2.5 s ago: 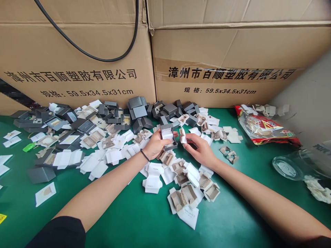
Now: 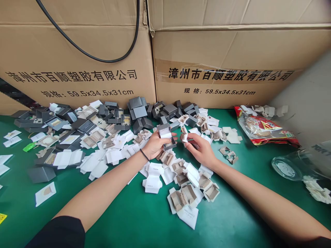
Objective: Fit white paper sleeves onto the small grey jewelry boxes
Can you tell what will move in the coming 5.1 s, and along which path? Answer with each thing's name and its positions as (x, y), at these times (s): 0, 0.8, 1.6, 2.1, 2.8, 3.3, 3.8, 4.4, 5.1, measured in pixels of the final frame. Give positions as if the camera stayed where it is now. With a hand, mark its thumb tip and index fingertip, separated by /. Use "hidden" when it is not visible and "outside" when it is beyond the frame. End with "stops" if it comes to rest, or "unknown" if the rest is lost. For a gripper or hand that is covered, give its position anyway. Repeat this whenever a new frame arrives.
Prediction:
small grey jewelry box: (167, 136) (168, 139) (173, 137) (174, 136) (176, 136) (174, 135) (173, 134) (173, 134) (177, 137)
folded white paper sleeve: (184, 134) (186, 133) (182, 137) (182, 137) (182, 139) (181, 138) (180, 139) (179, 137) (184, 144)
left hand: (173, 140)/(172, 130) (176, 138)/(172, 132) (178, 144)/(174, 135) (180, 145)/(178, 134) (180, 144)/(178, 131) (180, 142)/(177, 131) (179, 140)/(176, 131) (178, 140)/(175, 130) (181, 146)/(180, 132)
right hand: (187, 143)/(184, 139) (187, 142)/(184, 137) (182, 146)/(180, 140) (183, 147)/(181, 139) (183, 148)/(181, 146) (183, 149)/(178, 146) (183, 151)/(178, 147) (183, 149)/(180, 144) (181, 148)/(182, 138)

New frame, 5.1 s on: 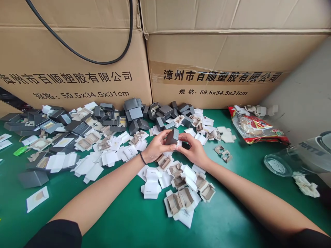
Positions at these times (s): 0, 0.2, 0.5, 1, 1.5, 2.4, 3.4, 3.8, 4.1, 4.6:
right hand: (176, 148)/(178, 138) (177, 147)/(178, 139) (178, 147)/(176, 142) (177, 148)/(176, 148) (177, 148)/(177, 148) (176, 148)/(176, 150) (178, 149)/(174, 150) (178, 148)/(176, 148) (178, 147)/(177, 148) (179, 153)/(172, 150)

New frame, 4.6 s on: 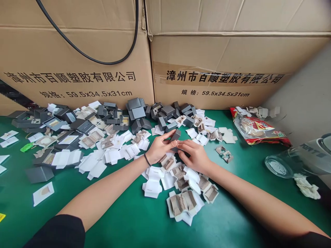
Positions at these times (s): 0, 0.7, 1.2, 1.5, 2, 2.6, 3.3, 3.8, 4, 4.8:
small grey jewelry box: (175, 139) (181, 143) (181, 139) (181, 139) (181, 141) (174, 145) (176, 146) (174, 146) (174, 146) (183, 147)
left hand: (178, 141)/(174, 130) (178, 148)/(182, 131) (179, 141)/(180, 139) (180, 142)/(180, 139) (180, 142)/(180, 142) (177, 143)/(175, 140) (178, 146)/(176, 146) (177, 144)/(175, 142) (175, 144)/(175, 142) (178, 154)/(194, 151)
right hand: (180, 151)/(174, 149) (183, 143)/(184, 148) (183, 140)/(182, 140) (183, 141)/(180, 139) (181, 142)/(181, 141) (178, 146)/(181, 149) (179, 145)/(185, 151) (179, 146)/(186, 151) (178, 146)/(186, 152) (182, 146)/(184, 148)

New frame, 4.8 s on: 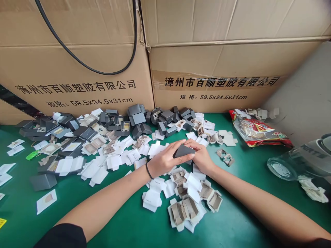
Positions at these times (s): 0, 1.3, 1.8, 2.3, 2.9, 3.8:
small grey jewelry box: (184, 152) (194, 123) hidden hidden hidden hidden
left hand: (179, 158)/(194, 155) (194, 130)/(198, 123) (184, 133)/(188, 120) (173, 137)/(169, 132) (172, 141)/(166, 137) (164, 138)/(165, 139)
right hand: (183, 151)/(185, 152) (199, 133)/(196, 124) (191, 142)/(187, 130) (191, 142)/(184, 135) (179, 165)/(175, 156) (181, 148)/(184, 146)

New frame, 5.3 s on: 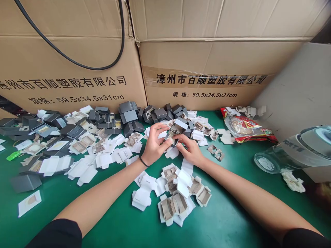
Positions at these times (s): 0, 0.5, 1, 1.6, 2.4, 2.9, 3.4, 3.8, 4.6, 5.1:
small grey jewelry box: (173, 134) (160, 135) (159, 135) (158, 135) (157, 132) (155, 131) (154, 132) (154, 131) (167, 137) (171, 142)
white printed paper card: hidden hidden hidden hidden (175, 217) (175, 217) (172, 172) (173, 170) hidden hidden
left hand: (171, 140)/(167, 128) (161, 129)/(163, 129) (161, 130)/(167, 132) (157, 128)/(164, 129) (156, 127)/(164, 128) (153, 126)/(161, 125) (153, 126)/(162, 126) (153, 126)/(161, 124) (167, 136)/(170, 131) (169, 135)/(174, 132)
right hand: (177, 145)/(173, 141) (173, 149)/(168, 137) (176, 144)/(173, 143) (170, 182)/(160, 166) (162, 202)/(151, 179) (161, 174)/(160, 163) (165, 164)/(172, 162) (163, 157)/(164, 152) (184, 136)/(184, 137) (178, 144)/(174, 145)

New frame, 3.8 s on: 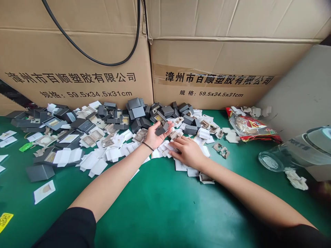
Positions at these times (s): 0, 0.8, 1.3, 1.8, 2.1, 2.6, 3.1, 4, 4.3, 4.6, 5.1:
small grey jewelry box: (161, 127) (175, 133) (179, 138) (183, 138) (183, 140) (183, 140) (180, 136) (178, 135) stops
left hand: (161, 122)/(169, 121) (175, 132)/(178, 127) (177, 131)/(181, 128) (180, 140)/(186, 130) (182, 140)/(184, 133) (179, 144)/(184, 133) (181, 141)/(181, 131) (177, 140)/(179, 129) (178, 140)/(179, 130) (178, 141)/(180, 129) (180, 137)/(179, 129)
right hand: (171, 152)/(172, 148) (192, 133)/(191, 133) (186, 140)/(182, 141) (183, 142)/(185, 148) (183, 144)/(185, 148) (185, 147)/(183, 148) (184, 143)/(182, 144) (189, 142)/(179, 134) stops

